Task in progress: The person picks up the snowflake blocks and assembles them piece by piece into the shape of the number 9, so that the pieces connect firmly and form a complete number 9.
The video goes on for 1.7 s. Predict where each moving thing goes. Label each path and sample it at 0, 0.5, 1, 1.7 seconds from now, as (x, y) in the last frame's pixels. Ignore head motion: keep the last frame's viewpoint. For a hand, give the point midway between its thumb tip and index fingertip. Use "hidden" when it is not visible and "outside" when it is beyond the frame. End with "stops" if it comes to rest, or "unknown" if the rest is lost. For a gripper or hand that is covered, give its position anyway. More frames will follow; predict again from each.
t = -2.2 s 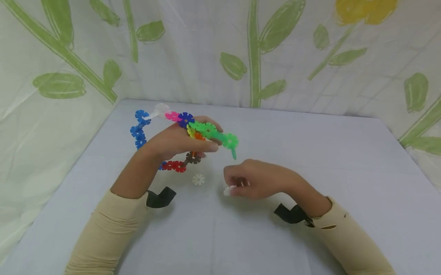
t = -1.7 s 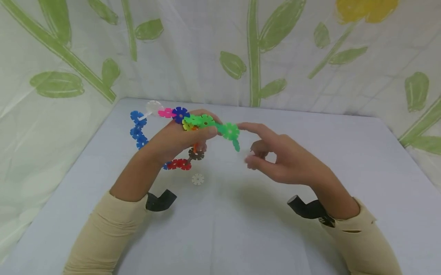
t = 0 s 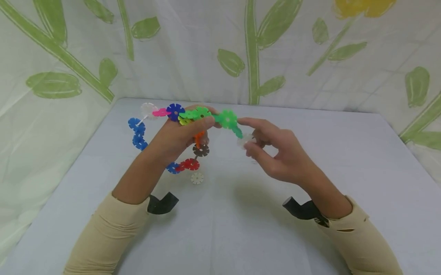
green snowflake block: (228, 119) (229, 129) (230, 127) hidden
teal snowflake block: (237, 131) (237, 141) (240, 139) hidden
white snowflake block: (245, 141) (244, 151) (244, 150) hidden
left hand: (213, 119) (217, 127) (217, 126) unknown

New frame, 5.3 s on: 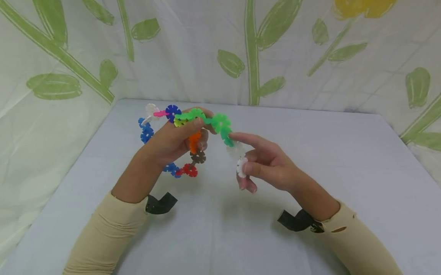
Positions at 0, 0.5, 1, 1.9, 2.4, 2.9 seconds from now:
multicolored snowflake block assembly: (173, 114) (173, 114) (171, 113) (236, 180) (260, 156) (261, 155)
teal snowflake block: (209, 121) (210, 122) (211, 125) (254, 204) (257, 181) (259, 178)
green snowflake block: (220, 124) (222, 125) (223, 129) (258, 214) (255, 190) (258, 186)
teal snowflake block: (227, 137) (229, 138) (229, 144) (257, 226) (248, 195) (250, 190)
white snowflake block: (236, 150) (238, 151) (237, 155) (251, 236) (240, 201) (243, 195)
white snowflake block: (242, 167) (244, 164) (244, 168) (246, 249) (232, 209) (234, 202)
left hand: (205, 122) (207, 124) (210, 127) (242, 197) (222, 152) unknown
right hand: (235, 156) (238, 155) (239, 154) (228, 164) (257, 142) unknown

